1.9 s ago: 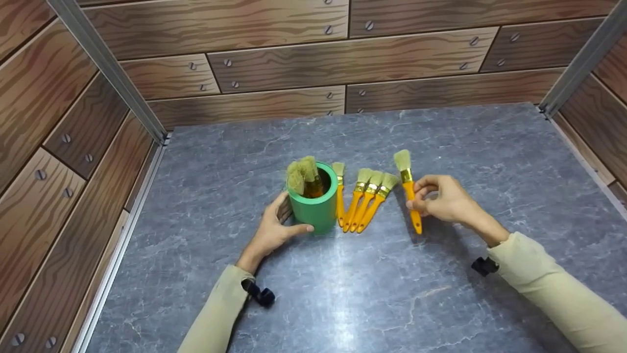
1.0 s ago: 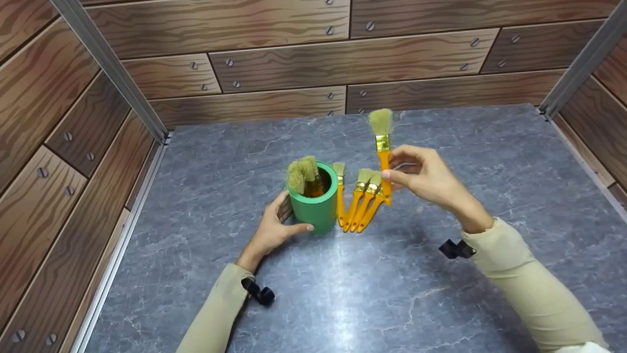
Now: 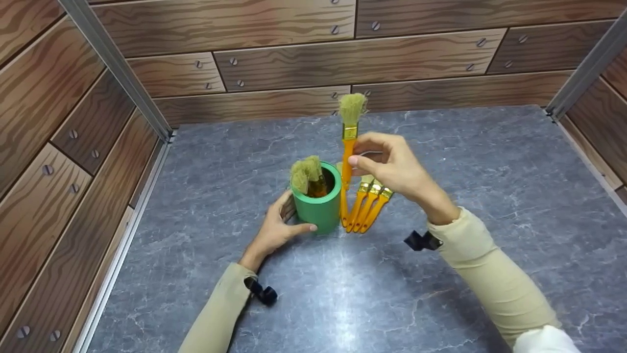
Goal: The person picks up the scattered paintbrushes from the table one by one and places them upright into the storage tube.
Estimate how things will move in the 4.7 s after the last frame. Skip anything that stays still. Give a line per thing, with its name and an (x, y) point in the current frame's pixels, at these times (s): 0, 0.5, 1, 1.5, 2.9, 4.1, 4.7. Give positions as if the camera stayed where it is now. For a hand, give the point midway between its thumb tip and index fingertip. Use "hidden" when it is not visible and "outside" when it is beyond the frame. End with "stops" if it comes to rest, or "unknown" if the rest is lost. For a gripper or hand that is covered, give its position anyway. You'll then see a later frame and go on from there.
orange-handled paintbrush: (350, 143) (324, 153) hidden hidden hidden hidden hidden
orange-handled paintbrush: (380, 204) (380, 204) (380, 204) (380, 204) (379, 205) (394, 205) (401, 197)
right hand: (356, 163) (334, 168) (330, 173) (346, 175) (381, 216) (403, 217) (408, 209)

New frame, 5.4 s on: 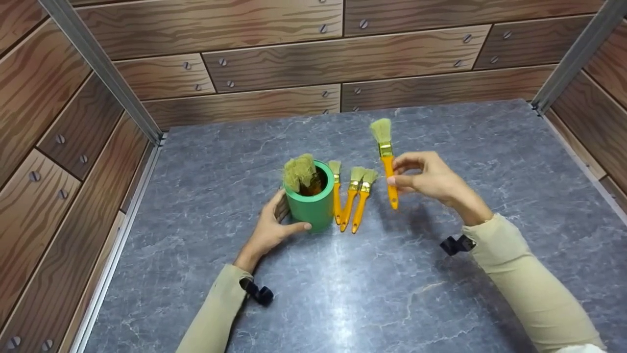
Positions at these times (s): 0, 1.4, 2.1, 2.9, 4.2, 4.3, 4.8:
orange-handled paintbrush: (388, 164) (330, 149) (312, 161) hidden hidden hidden hidden
right hand: (395, 183) (339, 168) (321, 177) (330, 178) (364, 204) (365, 207) (368, 213)

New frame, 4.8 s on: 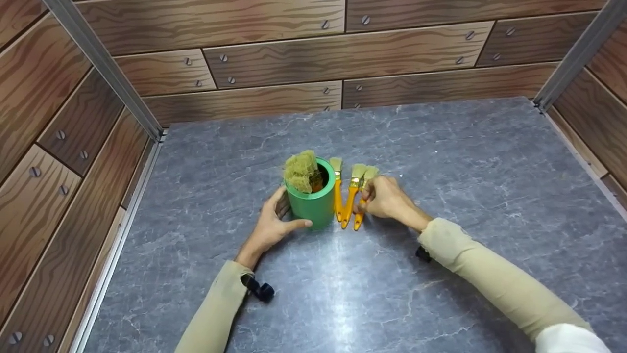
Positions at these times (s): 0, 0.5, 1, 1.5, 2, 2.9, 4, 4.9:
orange-handled paintbrush: (364, 199) (373, 199) (374, 197) (378, 193) (375, 175) (358, 142) (320, 148) hidden
right hand: (369, 210) (381, 211) (383, 211) (386, 209) (383, 194) (366, 167) (329, 167) (339, 172)

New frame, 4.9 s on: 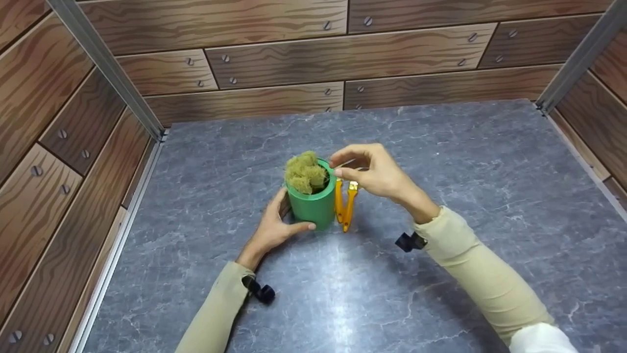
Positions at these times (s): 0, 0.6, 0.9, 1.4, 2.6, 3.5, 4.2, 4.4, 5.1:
orange-handled paintbrush: (351, 199) (351, 199) (351, 199) (351, 199) (354, 197) (360, 173) (359, 149) (356, 144) (338, 132)
right hand: (340, 173) (354, 184) (358, 191) (359, 205) (364, 208) (369, 188) (366, 168) (363, 163) (343, 153)

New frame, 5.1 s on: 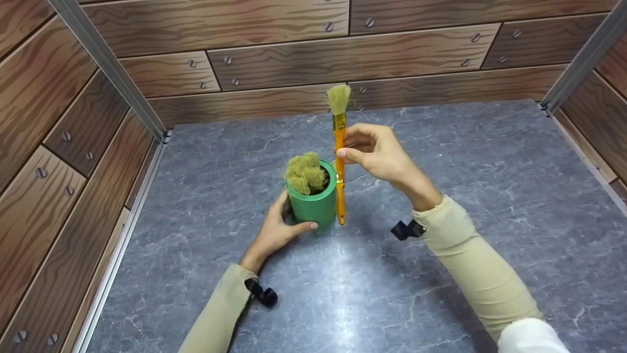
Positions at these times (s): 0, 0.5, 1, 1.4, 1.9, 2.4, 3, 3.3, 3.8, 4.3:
orange-handled paintbrush: (339, 134) (328, 136) (315, 161) hidden hidden hidden hidden hidden hidden hidden
right hand: (345, 155) (333, 155) (330, 161) (337, 163) (343, 169) (346, 176) (348, 190) (348, 202) stops

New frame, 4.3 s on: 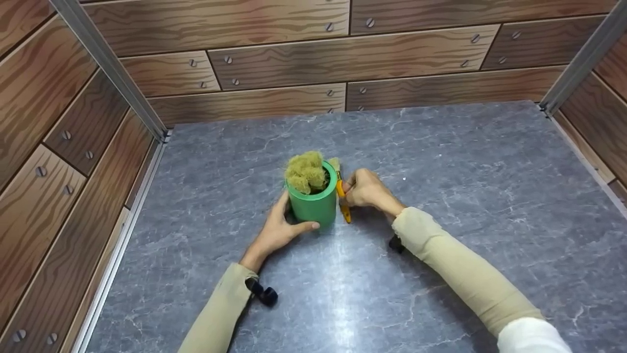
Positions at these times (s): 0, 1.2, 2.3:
orange-handled paintbrush: (341, 190) (345, 153) (330, 135)
right hand: (352, 204) (356, 173) (337, 158)

